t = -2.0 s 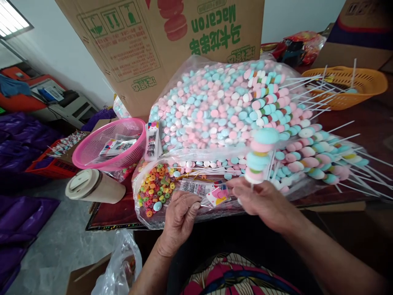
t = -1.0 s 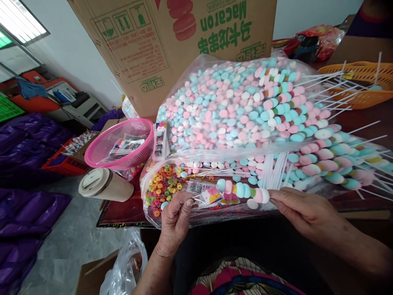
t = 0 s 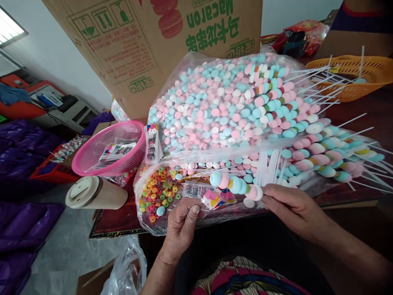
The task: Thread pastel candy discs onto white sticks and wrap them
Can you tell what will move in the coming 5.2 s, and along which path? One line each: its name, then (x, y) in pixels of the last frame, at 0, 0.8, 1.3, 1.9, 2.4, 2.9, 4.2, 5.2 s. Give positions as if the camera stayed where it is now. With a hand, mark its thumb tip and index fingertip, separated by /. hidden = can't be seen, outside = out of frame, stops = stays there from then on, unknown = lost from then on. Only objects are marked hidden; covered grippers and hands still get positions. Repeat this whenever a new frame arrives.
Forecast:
pastel candy skewer: (237, 185) (248, 200) (249, 208) (237, 213) (234, 216) (229, 207) (219, 207) (219, 211)
clear printed candy wrapper: (203, 204) (204, 205) (208, 208) (217, 216) (228, 220) (220, 206) (212, 207) (219, 211)
left hand: (198, 209)/(204, 214) (201, 206)/(205, 207) (202, 209)/(208, 207) (235, 232)/(230, 210) (248, 235)/(243, 216) (224, 214)/(220, 202) (226, 225)/(217, 218) (229, 225)/(227, 212)
right hand: (261, 199)/(259, 206) (298, 199)/(279, 200) (288, 208)/(279, 211) (271, 210)/(263, 218) (263, 208)/(263, 215) (262, 210)/(267, 219) (256, 206)/(247, 209) (252, 208)/(248, 214)

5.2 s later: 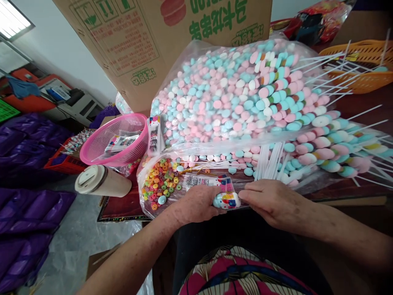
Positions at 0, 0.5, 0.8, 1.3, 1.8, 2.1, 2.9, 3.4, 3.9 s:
pastel candy skewer: (217, 201) (220, 206) (210, 200) (211, 203) (212, 200) (212, 208) (214, 201) (221, 203) hidden
clear printed candy wrapper: (217, 201) (220, 205) (210, 200) (207, 204) (211, 201) (209, 210) (211, 200) (221, 202) (221, 200)
left hand: (226, 214)/(225, 203) (240, 221)/(237, 209) (214, 208)/(222, 195) (206, 222)/(215, 212) (218, 210)/(218, 200) (225, 234)/(228, 217) (219, 213)/(217, 208) (231, 210)/(225, 199) (222, 194)/(222, 207)
right hand: (249, 198)/(245, 205) (238, 193)/(245, 203) (247, 186)/(257, 196) (249, 190)/(259, 200) (250, 188)/(257, 196) (254, 189)/(263, 200) (262, 198)/(277, 209) (238, 199)/(252, 211) (230, 195)/(231, 202)

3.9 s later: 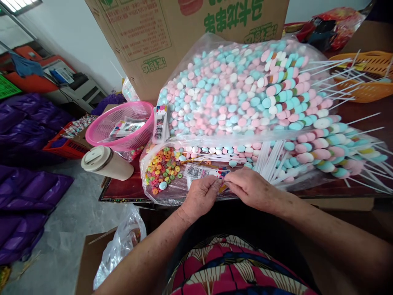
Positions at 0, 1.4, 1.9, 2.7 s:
pastel candy skewer: hidden hidden (180, 205) (195, 220)
clear printed candy wrapper: (220, 185) (203, 195) (180, 207) (194, 223)
gold twist tie: hidden hidden (199, 160) (194, 192)
left hand: (222, 180)/(221, 193) (199, 200)/(203, 200) (184, 185)/(188, 191) (197, 196)/(201, 209)
right hand: (230, 181)/(230, 188) (202, 188)/(211, 203) (205, 162)/(207, 168) (197, 198)/(203, 204)

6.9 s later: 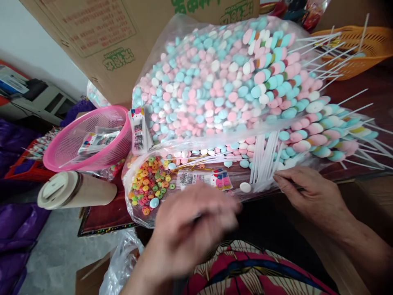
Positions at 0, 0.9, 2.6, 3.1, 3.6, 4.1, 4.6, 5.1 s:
pastel candy skewer: hidden hidden (276, 168) (270, 173) (253, 188) (250, 203) (237, 189) (245, 196)
clear printed candy wrapper: (204, 179) (215, 182) (223, 182) (221, 183) (233, 192) (224, 225) (219, 191) (218, 197)
right hand: (277, 181)/(274, 178) (229, 171)/(232, 180) (344, 158)/(322, 158) (336, 166)/(312, 168) unknown

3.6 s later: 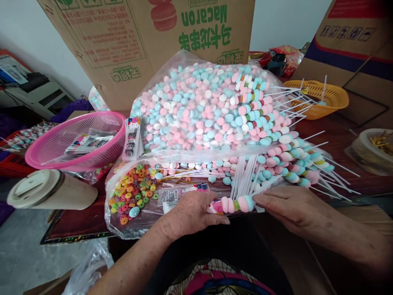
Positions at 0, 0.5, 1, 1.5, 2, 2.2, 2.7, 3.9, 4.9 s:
pastel candy skewer: (228, 206) (223, 219) (214, 205) (219, 212) (216, 210) (223, 212) (221, 214) (220, 191) (215, 197)
clear printed candy wrapper: (211, 208) (197, 239) (199, 206) (197, 212) (199, 213) (197, 216) (200, 223) hidden (206, 198)
left hand: (230, 224)/(218, 210) (234, 250)/(241, 201) (200, 218)/(203, 208) (201, 222)/(195, 219) (211, 240)/(206, 222) (213, 249)/(203, 232) (217, 265)/(205, 240) unknown

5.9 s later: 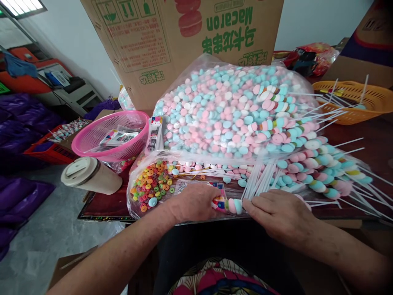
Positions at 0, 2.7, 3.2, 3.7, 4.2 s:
pastel candy skewer: (219, 203) (204, 205) (199, 208) (198, 215) (161, 233)
clear printed candy wrapper: (216, 202) hidden (199, 208) (198, 215) (160, 236)
right hand: (256, 206)/(245, 208) (232, 195)/(234, 204) (214, 207)/(213, 203) (198, 211)/(202, 221) (197, 178)/(196, 185)

